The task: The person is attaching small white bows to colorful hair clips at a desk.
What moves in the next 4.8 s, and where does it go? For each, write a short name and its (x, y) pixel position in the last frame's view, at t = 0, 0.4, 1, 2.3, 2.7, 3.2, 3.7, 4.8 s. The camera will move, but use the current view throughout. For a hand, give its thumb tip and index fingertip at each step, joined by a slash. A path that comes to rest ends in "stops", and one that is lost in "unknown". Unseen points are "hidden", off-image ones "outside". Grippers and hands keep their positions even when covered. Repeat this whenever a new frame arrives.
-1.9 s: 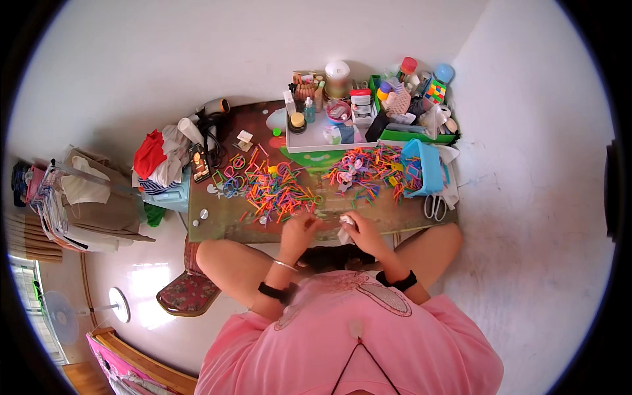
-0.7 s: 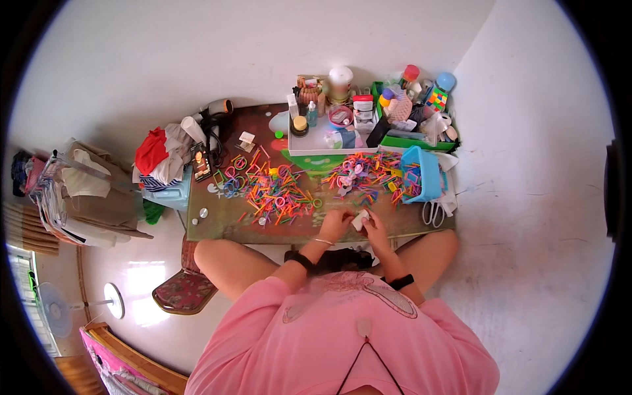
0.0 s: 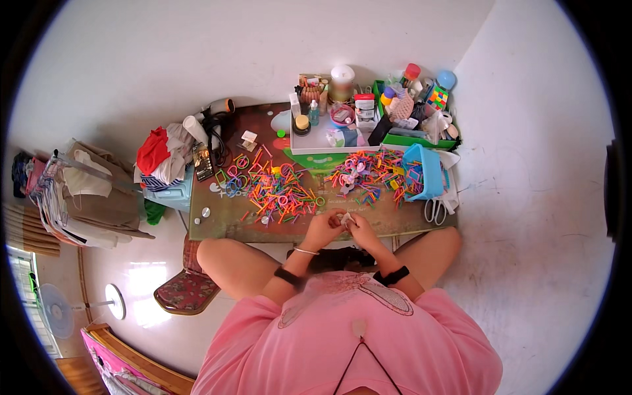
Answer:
crumpled white wipe: (347, 219) (345, 219) (335, 209) stops
left hand: (343, 226)/(343, 212) (339, 227)/(339, 212) (245, 178)/(231, 172) (227, 165)/(207, 168) (232, 160)/(209, 160) (229, 163)/(208, 167) (225, 161)/(205, 165) (230, 163)/(209, 166)
right hand: (346, 218)/(345, 220) (343, 216)/(343, 222) (336, 211)/(339, 206) stops

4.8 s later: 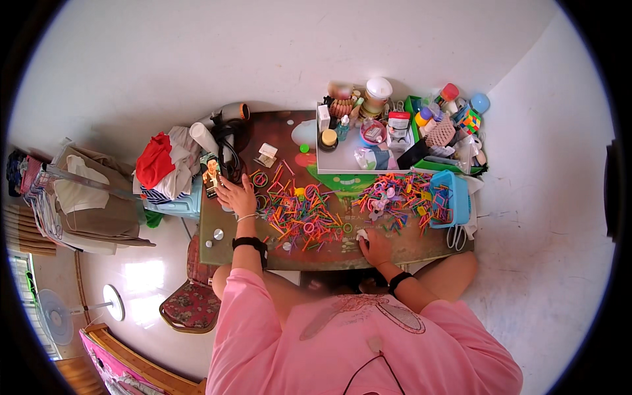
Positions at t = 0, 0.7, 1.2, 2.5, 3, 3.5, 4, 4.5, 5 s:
crumpled white wipe: (361, 234) (361, 235) (362, 234) (361, 235) (361, 231) (361, 243) (360, 253) (359, 252) (365, 250)
left hand: (245, 175)/(220, 177) (243, 171)/(219, 172) (245, 174)/(222, 175) (250, 169)/(226, 167) (325, 210)/(310, 197) (354, 241)/(354, 236) (354, 245)/(356, 241) (352, 247)/(351, 242) (356, 249)/(355, 247)
right hand: (361, 239)/(365, 231) (361, 239)/(365, 232) (362, 239)/(364, 232) (360, 239)/(364, 232) (363, 235)/(365, 227) (360, 242)/(360, 242) (359, 248)/(358, 252) (359, 252)/(357, 255) (360, 256)/(365, 254)

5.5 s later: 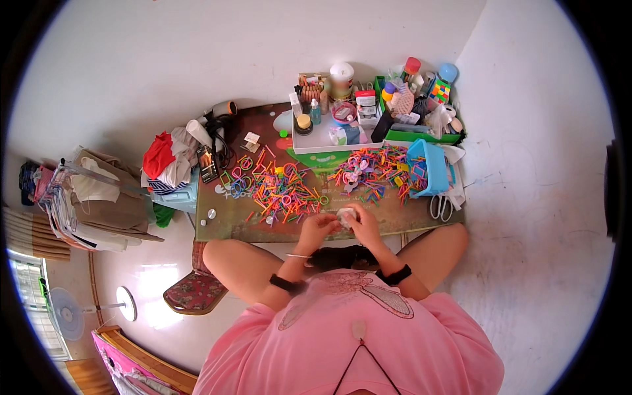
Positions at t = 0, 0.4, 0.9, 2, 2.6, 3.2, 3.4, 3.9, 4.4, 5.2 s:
crumpled white wipe: (346, 216) (342, 223) (345, 220) (346, 223) (349, 210) (352, 210) (350, 211) (349, 213) (373, 210) (345, 194)
left hand: (336, 221)/(336, 217) (335, 226)/(333, 222) (339, 228)/(337, 220) (337, 210)/(341, 209) (346, 223)/(344, 207) (346, 223)/(346, 213) (340, 218)/(344, 212) (340, 219)/(340, 213) (316, 209)/(312, 206) (319, 212)/(318, 206)
right hand: (348, 214)/(348, 210) (341, 222)/(338, 220) (348, 215)/(346, 219) (341, 222)/(345, 216) (346, 212)/(348, 209) (352, 209)/(348, 209) (347, 214)/(345, 216) (347, 215)/(343, 214) (370, 209)/(374, 203) (345, 198)/(348, 192)

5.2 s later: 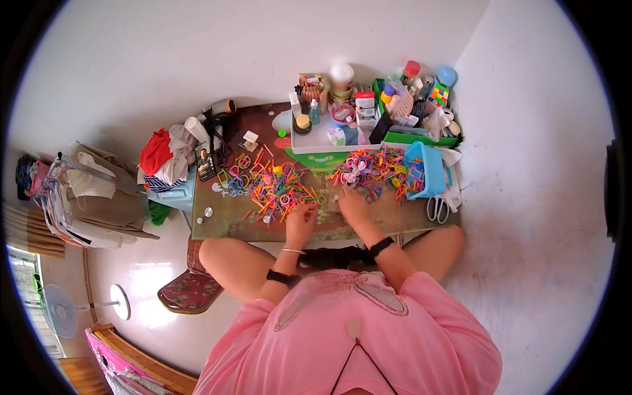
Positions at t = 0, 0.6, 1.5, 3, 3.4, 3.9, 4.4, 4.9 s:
crumpled white wipe: (341, 196) (335, 217) (344, 215) (371, 211) (365, 198) (351, 193) (342, 217) (351, 210)
left hand: (315, 213)/(314, 207) (332, 224)/(332, 219) (335, 218)/(337, 212) (289, 195)/(291, 200) (288, 202)/(288, 205) (321, 217)/(321, 216) (332, 215)/(332, 213) (325, 216)/(324, 216)
right hand: (341, 199)/(344, 193) (342, 217)/(336, 206) (343, 217)/(339, 213) (371, 212)/(376, 210) (366, 199)/(370, 191) (356, 193)/(356, 191) (339, 215)/(338, 211) (351, 211)/(351, 203)

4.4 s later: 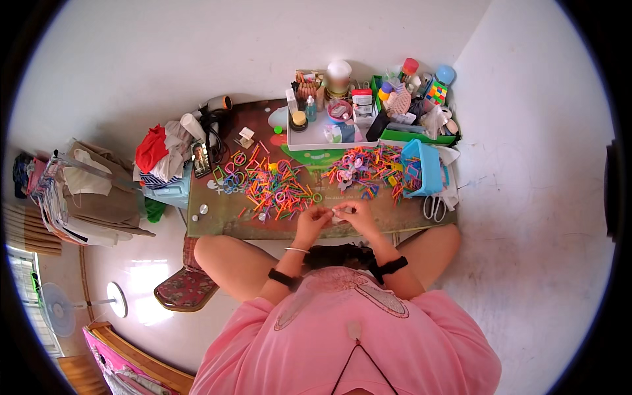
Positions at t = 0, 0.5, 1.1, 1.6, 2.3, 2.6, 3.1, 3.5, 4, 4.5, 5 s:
crumpled white wipe: (339, 214) (348, 208) (339, 231) (337, 226) (334, 218) (334, 221) (354, 218) (342, 200) (342, 218) (334, 205) (328, 225)
gray-lilac plastic toy piece: (345, 179) (345, 179) (345, 179) (345, 179) (345, 179) (345, 179) (345, 179) (347, 179) (337, 204) (329, 211) (327, 229)
left hand: (329, 212)/(329, 210) (322, 213)/(321, 214) (333, 226)/(331, 222) (330, 221)/(328, 218) (332, 223)/(329, 211) (333, 235)/(326, 215) (297, 213)/(296, 206) (286, 199)/(283, 191) (328, 213)/(328, 209) (319, 208)/(332, 210) (324, 217)/(335, 227)
right hand: (336, 213)/(335, 208) (348, 208)/(349, 200) (342, 222)/(342, 218) (341, 220)/(336, 215) (341, 220)/(337, 213) (339, 229)/(333, 225) (353, 210)/(352, 211) (345, 183)/(345, 190) (340, 208)/(343, 209) (339, 214)/(339, 205) (331, 220)/(328, 212)

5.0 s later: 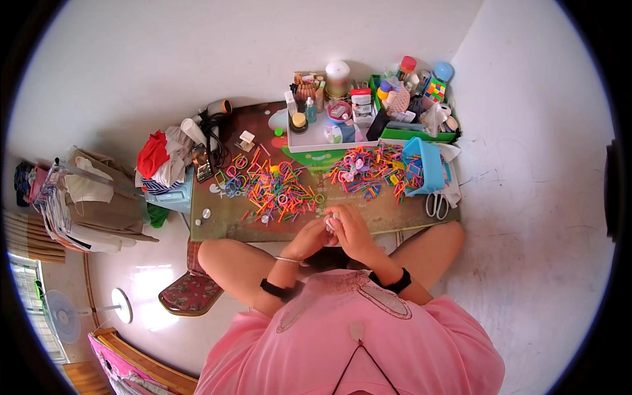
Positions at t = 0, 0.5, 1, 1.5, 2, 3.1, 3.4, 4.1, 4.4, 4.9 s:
crumpled white wipe: (331, 225) (338, 220) (333, 220) (346, 220) (348, 218) (350, 212) (363, 204) (335, 183) (356, 185) (353, 192)
gray-lilac plastic toy piece: (330, 229) (337, 236) (337, 229) (337, 221) (332, 220) (342, 226) (282, 198) (278, 190) stops
left hand: (327, 217)/(338, 227) (336, 240)/(339, 245) (330, 228)/(333, 234) (346, 229)/(345, 228) (339, 227)/(341, 220) (330, 238)/(327, 231) (286, 206)/(280, 204) (290, 204)/(288, 199) (300, 207)/(298, 202) (331, 216)/(332, 212)
right hand: (333, 221)/(331, 213) (341, 217)/(338, 218) (334, 222)/(337, 218) (347, 211)/(340, 210) (351, 206)/(347, 195) (351, 215)/(349, 215) (365, 203)/(366, 201) (338, 183)/(334, 176) (359, 184)/(358, 180) (357, 192)/(355, 187)

